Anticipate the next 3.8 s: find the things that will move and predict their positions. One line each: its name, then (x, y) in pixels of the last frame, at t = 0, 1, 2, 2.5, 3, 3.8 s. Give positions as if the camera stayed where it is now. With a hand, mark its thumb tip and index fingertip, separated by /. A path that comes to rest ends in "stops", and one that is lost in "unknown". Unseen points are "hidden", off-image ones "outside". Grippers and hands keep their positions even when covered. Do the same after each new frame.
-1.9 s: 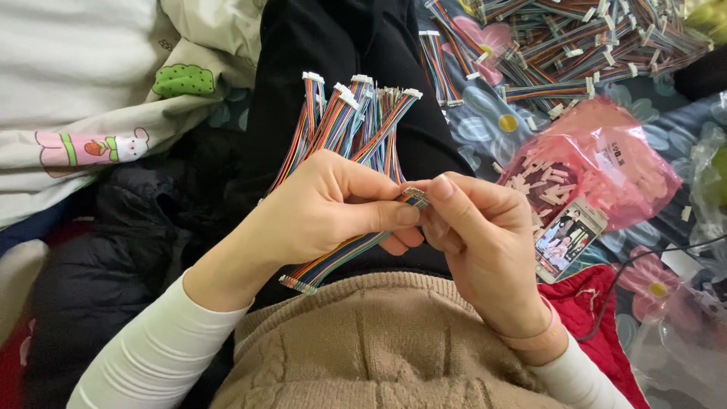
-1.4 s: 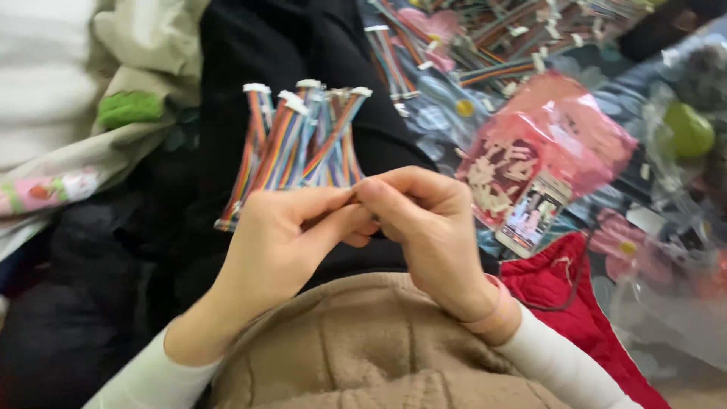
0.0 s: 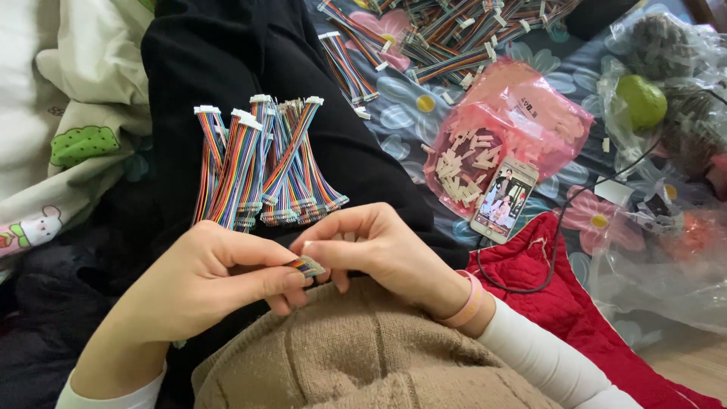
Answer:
rainbow ribbon cable: (250, 291) (234, 306) (230, 314) (228, 316) (227, 317) (234, 294)
left hand: (302, 280)/(308, 298) (307, 286)/(302, 307) (305, 286)/(294, 309) (303, 287)/(289, 311) (302, 283)/(287, 307) (297, 269)/(279, 305)
right hand: (305, 249)/(294, 257) (325, 258)/(316, 255) (320, 264)/(312, 262) (314, 264)/(308, 262) (311, 260)/(306, 254) (311, 251)/(309, 249)

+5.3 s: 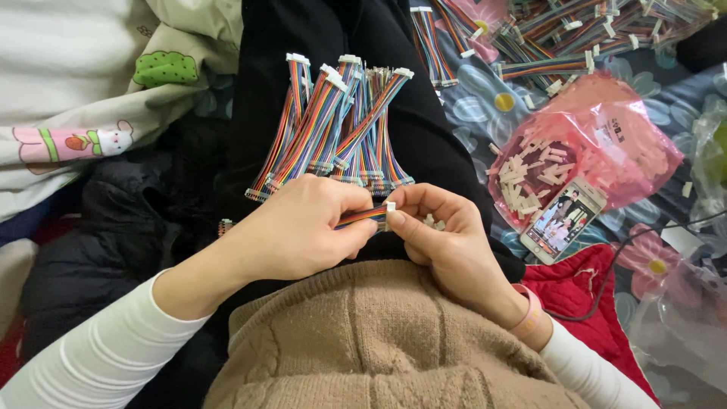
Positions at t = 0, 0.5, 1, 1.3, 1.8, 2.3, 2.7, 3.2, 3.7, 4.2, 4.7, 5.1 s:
rainbow ribbon cable: (309, 224) (306, 205) (305, 216) (291, 144) hidden hidden hidden hidden hidden hidden hidden hidden
rainbow ribbon cable: (370, 117) (370, 117) (370, 117) (370, 117) (393, 109) (310, 141) hidden hidden hidden hidden hidden hidden
rainbow ribbon cable: hidden hidden hidden hidden hidden (380, 132) (380, 132) (399, 120) (446, 91) (408, 101) (356, 105) (341, 172)
small white connector housing: (390, 209) (396, 201) (392, 203) (311, 90) hidden hidden hidden hidden hidden hidden hidden hidden
handful of white connector housings: (434, 223) (439, 214) (435, 213) (441, 219) (439, 218) (443, 216) (445, 199) (447, 181) (451, 223) hidden hidden hidden
left hand: (372, 226)/(346, 241) (377, 223)/(367, 218) (373, 226)/(362, 223) (317, 126)/(305, 91) (375, 115)/(367, 129) (311, 139)/(286, 91) (354, 166)/(347, 146) (385, 190)/(382, 181) (429, 190)/(445, 170) (417, 188)/(432, 179) (381, 127)/(399, 142) (375, 88)/(390, 108)
right hand: (391, 214)/(387, 210) (399, 206)/(393, 200) (397, 209)/(396, 203) (421, 183)/(418, 184) (420, 178)/(403, 168) (425, 173)/(409, 166) (384, 194)/(407, 170) (412, 154)/(418, 174) (427, 187)/(408, 195) (399, 205)/(391, 223) (392, 207)/(375, 215) (380, 218)/(360, 217)

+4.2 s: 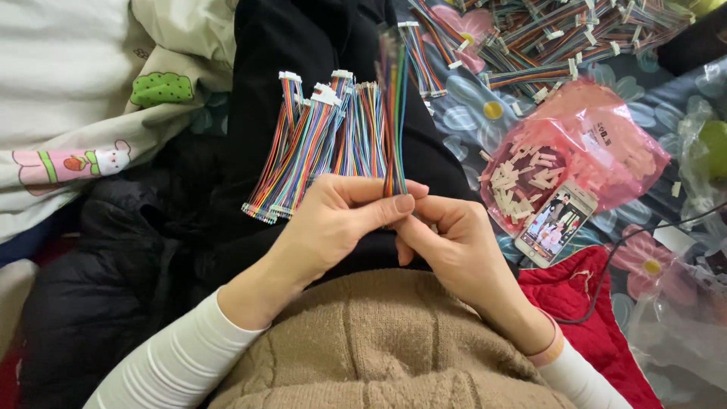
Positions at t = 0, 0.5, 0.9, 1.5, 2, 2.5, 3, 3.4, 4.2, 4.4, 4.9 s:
rainbow ribbon cable: (393, 116) (343, 122) (328, 187) (326, 252) (335, 259) (311, 230) (314, 237) (319, 245) (302, 244) stops
small white connector housing: hidden hidden hidden hidden hidden (395, 186) (386, 199) (386, 203) (386, 211) stops
handful of white connector housings: hidden hidden hidden hidden hidden (404, 199) (400, 222) (407, 225) (421, 232) (423, 233) (422, 227)
left hand: (407, 199)/(421, 189) (368, 142)/(386, 155) (358, 108)/(374, 125) (392, 208)/(407, 207) (396, 210)/(403, 222) (365, 178)/(380, 191) (377, 205)/(386, 220) (384, 227)/(398, 236) (373, 237)/(363, 254) (372, 237)/(364, 254) (371, 235)/(357, 254)
right hand: (391, 215)/(384, 233) (383, 217)/(368, 225) (371, 229)/(353, 227) (400, 170)/(420, 220) (390, 179)/(378, 194) (394, 192)/(375, 161) (385, 202)/(364, 173) (387, 219)/(357, 211) (395, 217)/(383, 211) (393, 217)/(383, 213) (390, 217)/(373, 205)

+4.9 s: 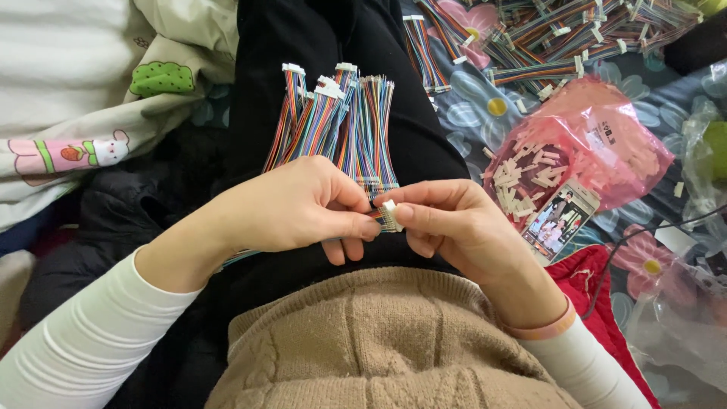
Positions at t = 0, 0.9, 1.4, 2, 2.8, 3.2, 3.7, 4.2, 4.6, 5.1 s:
rainbow ribbon cable: (304, 239) (302, 245) (296, 248) (297, 246) (292, 245) (290, 226) (291, 220) (286, 150) (292, 150) (292, 150)
rainbow ribbon cable: hidden hidden hidden hidden hidden (377, 131) (377, 131) (377, 129) (390, 125) (388, 116)
small white connector housing: (389, 208) (386, 214) (384, 212) (375, 222) (375, 224) (382, 209) (371, 183) (308, 99) stops
left hand: (377, 232)/(362, 251) (373, 236)/(365, 251) (375, 232)/(365, 250) (359, 237)/(344, 262) (359, 236)/(342, 260) (364, 222)/(335, 234) (353, 192)/(350, 215) (316, 133)/(300, 83) (339, 158)/(340, 123) (351, 166)/(353, 143)
right hand: (397, 214)/(379, 202) (392, 222)/(377, 211) (386, 218)/(376, 208) (371, 228)/(371, 224) (369, 228)/(369, 229) (381, 214)/(376, 206) (392, 197)/(382, 184) (376, 188)/(396, 191) (369, 185)/(397, 173) (369, 156)/(393, 181)

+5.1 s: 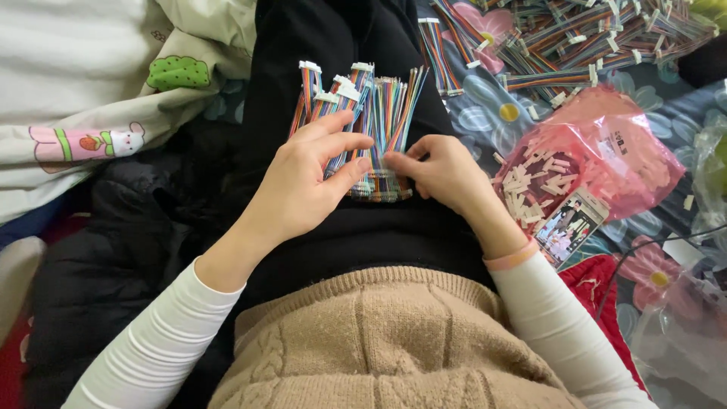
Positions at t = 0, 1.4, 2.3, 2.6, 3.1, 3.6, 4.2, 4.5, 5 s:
rainbow ribbon cable: (404, 116) (375, 96) (340, 125) (357, 224) (346, 234) (331, 219) (342, 235) (342, 238) (342, 241)
left hand: (367, 164)/(370, 141) (406, 152)/(417, 141) (330, 51)/(350, 47) (422, 190)/(423, 198) (417, 189)/(428, 196) (367, 169)/(377, 173) (372, 192)/(374, 190) (372, 195)/(376, 192) (370, 199)/(374, 201)
right hand: (383, 155)/(405, 180) (392, 187)/(402, 207) (369, 218)/(361, 223) (420, 158)/(404, 171) (417, 167)/(401, 174) (619, 216)/(612, 203) (615, 262)/(621, 227) (612, 259)/(617, 225) (615, 259)/(622, 230)

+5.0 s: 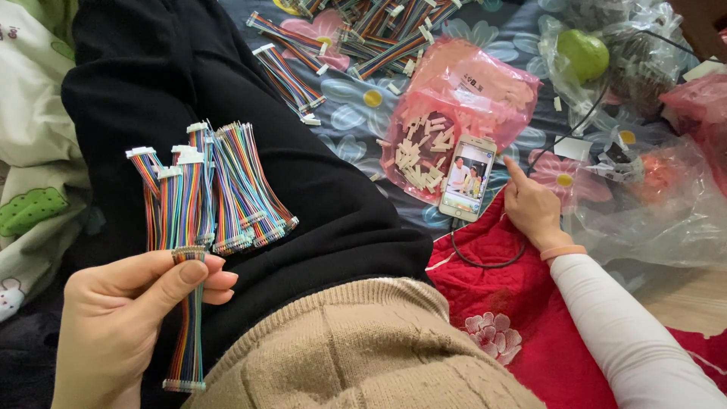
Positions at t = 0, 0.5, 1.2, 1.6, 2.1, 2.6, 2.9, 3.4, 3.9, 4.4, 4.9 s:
rainbow ribbon cable: (187, 320) (190, 319) (196, 321) (199, 323) (201, 323) (201, 323) (201, 324) (208, 325) (240, 317) stops
left hand: (203, 266)/(214, 263) (209, 264)/(218, 264) (216, 267)/(228, 266) (218, 268)/(232, 267) (220, 270)/(234, 268) (220, 269)/(235, 269) (221, 270)/(233, 271) (245, 283)/(259, 273) (278, 270)/(290, 283) (277, 268)/(292, 262) (277, 263)/(293, 270)
right hand: (513, 185)/(506, 157) (500, 191)/(485, 170) (492, 193)/(476, 172) (497, 195)/(480, 170) (497, 192)/(486, 163) (497, 191)/(490, 159) (499, 187)/(494, 156) (281, 254)/(263, 235) (273, 249)/(268, 250) (281, 244)/(263, 246) (269, 254)/(257, 251)

